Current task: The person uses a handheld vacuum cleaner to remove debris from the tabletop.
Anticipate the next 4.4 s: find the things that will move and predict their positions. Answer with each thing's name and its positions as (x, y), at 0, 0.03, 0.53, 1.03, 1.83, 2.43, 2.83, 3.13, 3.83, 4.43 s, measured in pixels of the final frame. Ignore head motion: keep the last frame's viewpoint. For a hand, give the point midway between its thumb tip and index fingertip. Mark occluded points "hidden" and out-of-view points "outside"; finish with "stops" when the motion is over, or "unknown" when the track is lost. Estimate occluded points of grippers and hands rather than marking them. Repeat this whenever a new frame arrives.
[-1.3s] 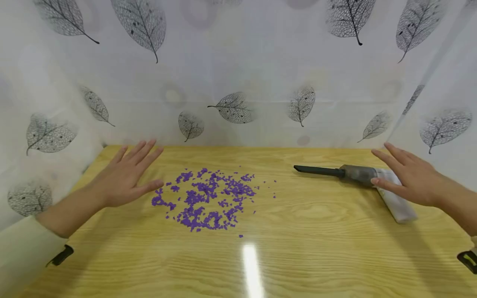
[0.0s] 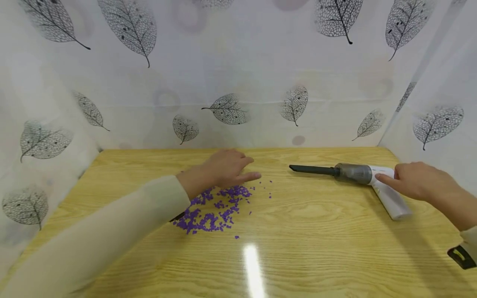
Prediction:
white handheld vacuum cleaner with black nozzle: (361, 174) (361, 174) (361, 174) (361, 174) (353, 172) (343, 169) (339, 167) (338, 162) (326, 148) (334, 151)
left hand: (256, 168) (258, 167) (279, 169) (300, 170) (292, 175) (283, 174) (279, 172) (277, 164) (264, 164) (271, 161)
right hand: (388, 182) (389, 183) (384, 191) (380, 196) (376, 191) (365, 188) (360, 186) (356, 184) (339, 162) (346, 163)

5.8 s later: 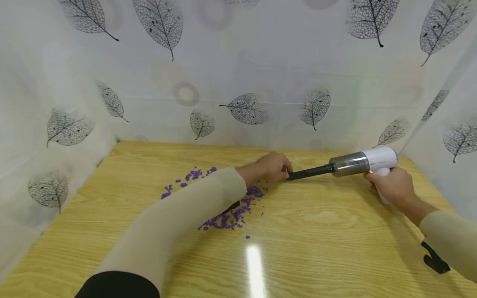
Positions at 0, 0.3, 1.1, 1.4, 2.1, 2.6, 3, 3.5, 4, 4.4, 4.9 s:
white handheld vacuum cleaner with black nozzle: (356, 163) (355, 165) (340, 163) (348, 165) (331, 170) (323, 175) (319, 179) (312, 184) (311, 180) (305, 181) (300, 180)
left hand: (290, 175) (289, 182) (279, 186) (285, 191) (270, 202) (262, 212) (256, 223) (250, 232) (247, 223) (242, 223) (235, 223)
right hand: (371, 177) (370, 177) (356, 173) (364, 174) (350, 178) (342, 181) (336, 184) (329, 187) (329, 185) (324, 185) (318, 184)

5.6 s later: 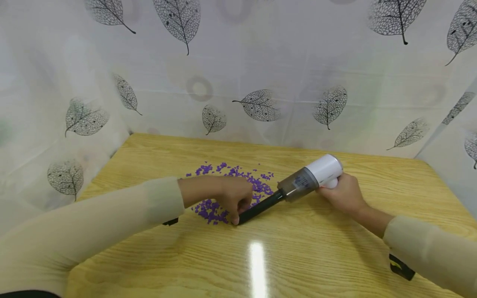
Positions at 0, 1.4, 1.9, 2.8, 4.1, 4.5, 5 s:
white handheld vacuum cleaner with black nozzle: (303, 181) (290, 184) (289, 182) (293, 170) (345, 157) (349, 158) (340, 156)
left hand: (236, 221) (218, 217) (216, 213) (223, 190) (275, 165) (279, 168) (272, 168)
right hand: (322, 185) (309, 187) (308, 185) (310, 177) (361, 168) (367, 170) (359, 166)

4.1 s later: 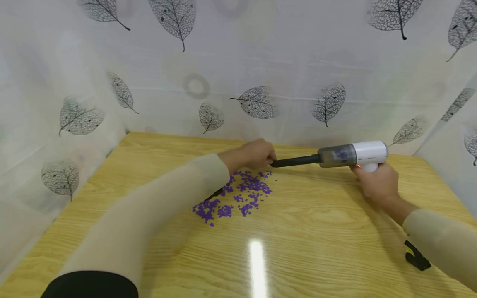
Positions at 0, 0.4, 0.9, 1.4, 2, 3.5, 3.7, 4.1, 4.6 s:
white handheld vacuum cleaner with black nozzle: (344, 155) (347, 156) (338, 154) (334, 154) (345, 158) (322, 148) (322, 149) (320, 151) (316, 150)
left hand: (273, 164) (277, 166) (270, 166) (266, 169) (275, 174) (258, 157) (257, 160) (254, 164) (251, 165)
right hand: (360, 166) (366, 167) (357, 164) (353, 165) (363, 168) (342, 159) (341, 159) (339, 161) (335, 161)

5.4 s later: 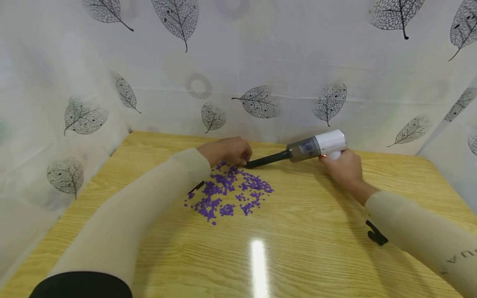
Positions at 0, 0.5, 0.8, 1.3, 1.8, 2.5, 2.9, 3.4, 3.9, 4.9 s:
white handheld vacuum cleaner with black nozzle: (309, 147) (305, 147) (302, 147) (301, 147) (298, 146) (293, 145) (290, 144) (288, 142) (284, 143) (276, 143)
left hand: (245, 164) (242, 164) (240, 164) (238, 164) (236, 165) (232, 162) (230, 161) (227, 160) (224, 161) (217, 161)
right hand: (328, 157) (324, 155) (322, 155) (320, 155) (317, 154) (312, 153) (309, 151) (306, 150) (304, 150) (296, 150)

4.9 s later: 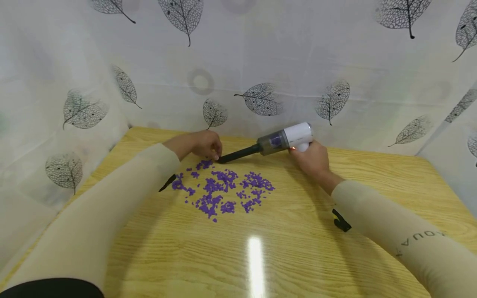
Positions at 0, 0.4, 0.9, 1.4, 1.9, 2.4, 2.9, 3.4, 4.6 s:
white handheld vacuum cleaner with black nozzle: (278, 141) (272, 141) (270, 138) (267, 138) (264, 140) (261, 140) (256, 142) (254, 142) (266, 142)
left hand: (218, 158) (213, 157) (212, 154) (208, 156) (205, 158) (201, 161) (196, 163) (194, 165) (205, 167)
right hand: (297, 148) (291, 147) (289, 145) (286, 146) (284, 146) (279, 147) (275, 147) (272, 147) (283, 148)

